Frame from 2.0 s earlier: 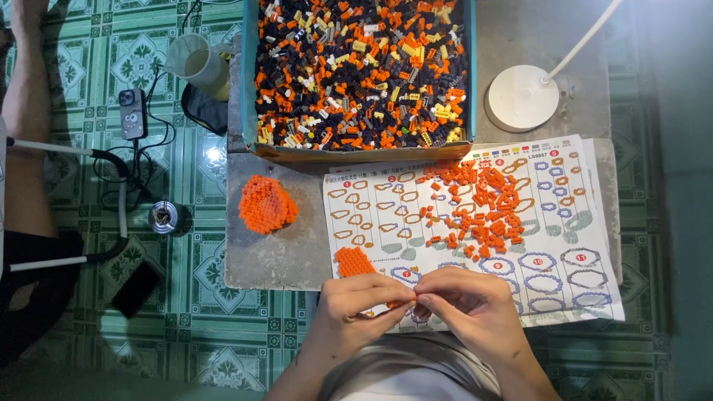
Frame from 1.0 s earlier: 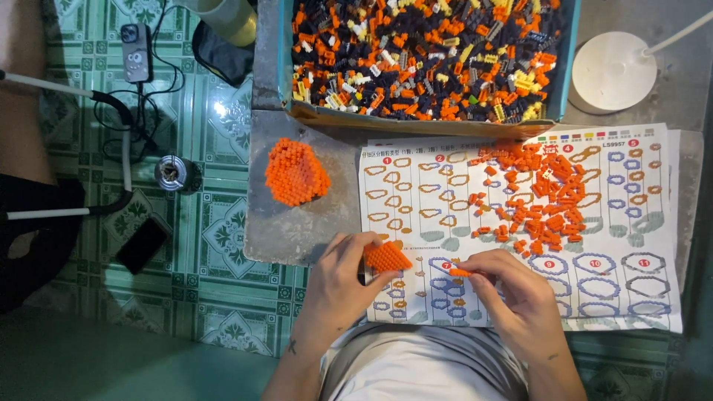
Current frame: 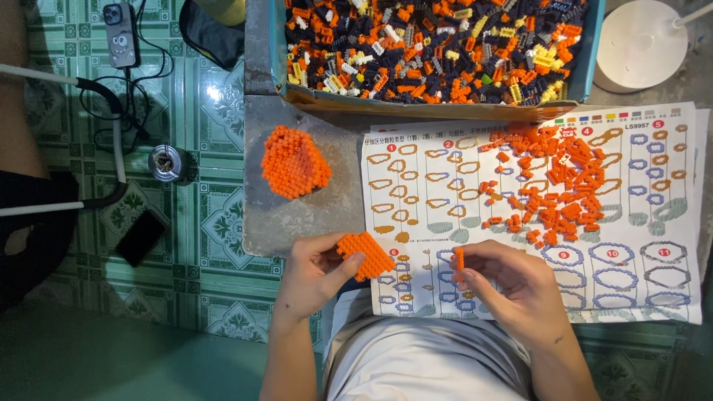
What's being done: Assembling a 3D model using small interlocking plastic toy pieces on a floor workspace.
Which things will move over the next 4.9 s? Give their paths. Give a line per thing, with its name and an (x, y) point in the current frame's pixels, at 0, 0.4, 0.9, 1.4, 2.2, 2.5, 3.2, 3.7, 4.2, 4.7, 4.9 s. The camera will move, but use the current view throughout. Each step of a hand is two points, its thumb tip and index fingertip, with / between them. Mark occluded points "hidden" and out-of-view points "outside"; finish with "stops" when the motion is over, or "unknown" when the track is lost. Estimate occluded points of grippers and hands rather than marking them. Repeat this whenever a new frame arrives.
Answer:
flat orange brick panel: (365, 254) (366, 250) (366, 250) (364, 248) (365, 248) (367, 249) (391, 270) stops
short orange brick strip: (459, 258) (455, 262) (454, 266) (447, 263) (437, 263) (434, 261) (414, 276) (414, 277) (414, 274) hidden hidden
left hand: (359, 262)/(364, 244) (358, 256)/(363, 237) (360, 255)/(364, 233) (359, 253)/(363, 231) (362, 252)/(366, 230) (363, 254)/(366, 232) (384, 282)/(393, 256) (386, 281)/(395, 257) (388, 281)/(397, 255) (394, 280)/(402, 255) (414, 276)/(403, 261)
right hand: (464, 280)/(458, 254) (459, 279)/(456, 253) (457, 280)/(455, 257) (451, 278)/(447, 257) (442, 278)/(437, 260) (439, 277)/(433, 258) (418, 281)/(412, 269) stops

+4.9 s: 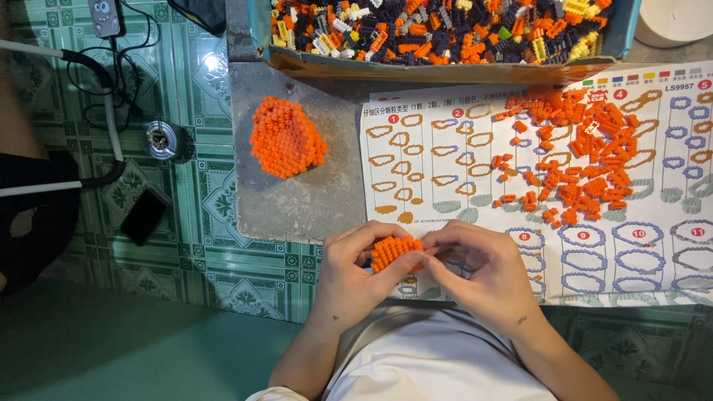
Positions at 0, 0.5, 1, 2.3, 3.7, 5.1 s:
flat orange brick panel: (394, 252) (382, 268) (384, 272) (385, 286) (392, 278) hidden
left hand: (420, 258)/(408, 243) (400, 272)/(395, 261) (400, 280)/(396, 267) (409, 295)/(395, 280) (406, 282)/(402, 267) (560, 151)/(571, 150)
right hand: (425, 266)/(422, 253) (411, 281)/(410, 265) (412, 287)/(413, 276) (415, 289)/(414, 279) (429, 287)/(422, 272) (605, 204)/(615, 190)

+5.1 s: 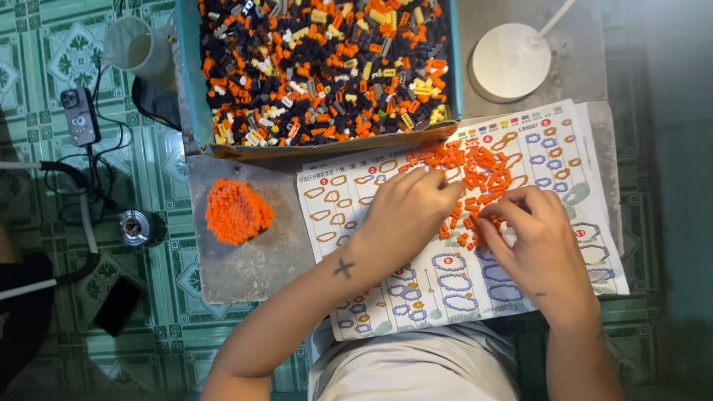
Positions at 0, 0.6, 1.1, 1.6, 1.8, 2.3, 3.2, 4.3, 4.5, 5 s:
short orange brick strip: hidden hidden hidden (394, 314) (393, 314) (395, 312) (381, 305) stops
left hand: (438, 195)/(445, 193) (435, 191)/(435, 180) (349, 274)/(352, 255) (388, 329)/(389, 310) (389, 327)/(391, 307) (387, 327)/(390, 307) (377, 317)/(378, 299) (380, 323)/(383, 303) stops
right hand: (484, 229)/(487, 217) (477, 185)/(480, 169) (456, 269)/(442, 250) (411, 321)/(405, 307) (410, 321)/(404, 307) (410, 321)/(402, 307) (402, 312)/(387, 298) (405, 318)/(400, 303) stops

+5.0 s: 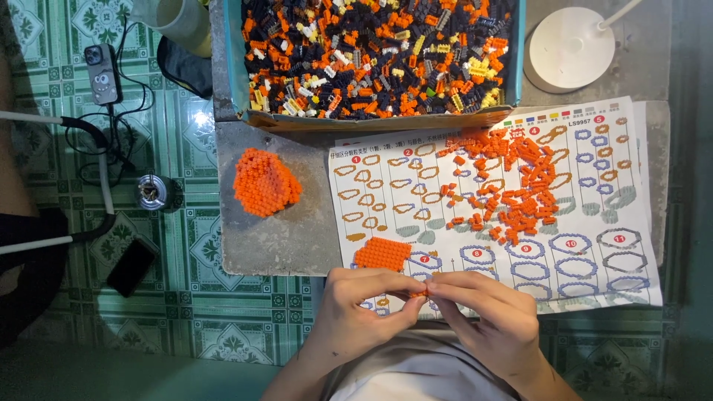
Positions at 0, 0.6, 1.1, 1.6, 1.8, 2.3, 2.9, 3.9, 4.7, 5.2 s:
flat orange brick panel: (382, 254) (382, 254) (382, 254) (382, 254) (382, 254) (382, 254) (382, 254) (363, 269) (316, 259) (321, 256)
short orange brick strip: (419, 293) (403, 268) (404, 271) (409, 267) (412, 266) (411, 265) (415, 258) (452, 253) (442, 260) (442, 271)
left hand: (416, 307)/(422, 286) (405, 279)/(404, 262) (399, 282)/(402, 269) (406, 282)/(409, 264) (404, 284)/(407, 264) (406, 280)/(409, 259) (406, 275)/(410, 254) (361, 286)/(355, 263) (320, 268)/(324, 250) (324, 263)/(326, 245)
right hand: (436, 304)/(432, 291) (474, 230)/(473, 206) (445, 196)/(456, 189) (435, 281)/(432, 263) (432, 284)/(426, 266) (431, 277)/(426, 263) (426, 270)/(424, 257) (462, 265)/(449, 253) (453, 281)/(441, 251) (449, 283)/(441, 266)

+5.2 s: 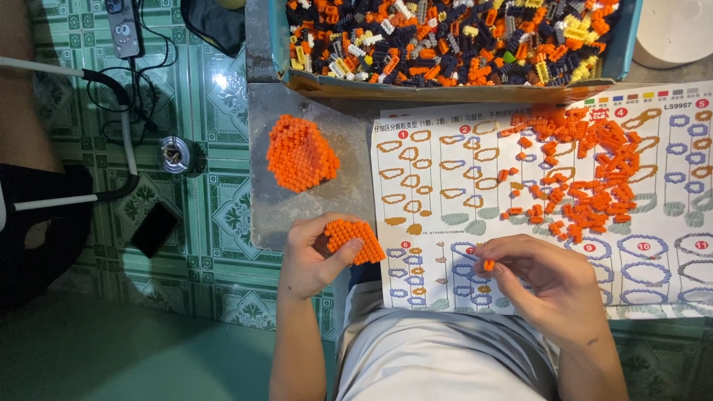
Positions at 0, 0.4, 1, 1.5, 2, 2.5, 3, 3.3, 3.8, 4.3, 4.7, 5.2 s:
flat orange brick panel: (354, 241) (354, 239) (408, 263) (410, 264) (411, 264) (406, 266) (347, 237) (353, 234) stops
short orange brick strip: (488, 265) (481, 256) (444, 272) (439, 271) (439, 271) (434, 270) (485, 255) (474, 265) (430, 292) (432, 288) (431, 291) (432, 299)
left hand: (356, 248)/(359, 228) (356, 245)/(360, 226) (410, 271)/(416, 251) (412, 272)/(416, 252) (415, 272)/(418, 253) (410, 275)/(415, 255) (347, 240)/(340, 216) (351, 231)/(342, 214) (436, 304)/(430, 285) (433, 296)/(429, 285) (431, 302)/(432, 284) (437, 310)/(429, 301)
right hand: (495, 279)/(488, 259) (489, 275)/(483, 245) (454, 286)/(444, 271) (451, 290)/(442, 270) (448, 289)/(441, 271) (442, 290)/(436, 274) (490, 265)/(483, 250) (480, 274)/(473, 264) (446, 306)/(448, 292) (451, 299)/(450, 281) (451, 309)/(454, 289) (455, 300)/(456, 285)

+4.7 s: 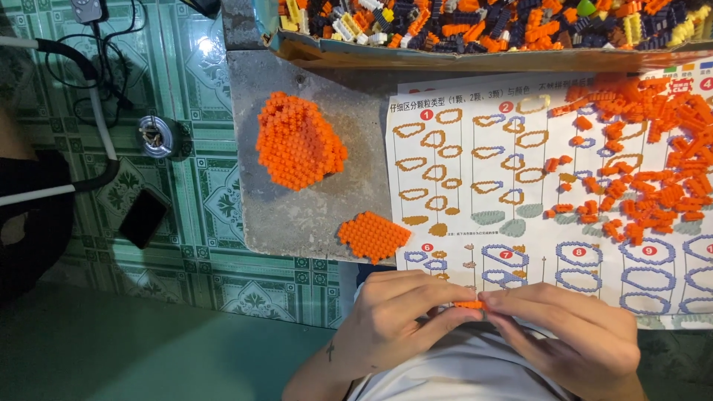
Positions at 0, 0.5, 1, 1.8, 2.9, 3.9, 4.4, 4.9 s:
short orange brick strip: (468, 304) (472, 317) (506, 293) (518, 315) (512, 301) (512, 368) (502, 340) (489, 320)
small orange brick: hidden (481, 295) (460, 229) (460, 229) (460, 229) (462, 229) (481, 273) (505, 327)
left hand: (471, 320)/(472, 299) (478, 330)/(469, 319) (500, 312)/(497, 277) (508, 323)/(510, 310) (505, 309)/(499, 294) (505, 376)/(496, 365) (497, 351)/(501, 332) (492, 338)/(485, 315)
right hand: (489, 321)/(495, 300) (494, 311)/(497, 295) (520, 312)/(517, 287) (539, 337)/(537, 310) (553, 298)/(553, 279) (461, 241)/(469, 220) (473, 246)/(466, 226) (501, 337)/(518, 329)

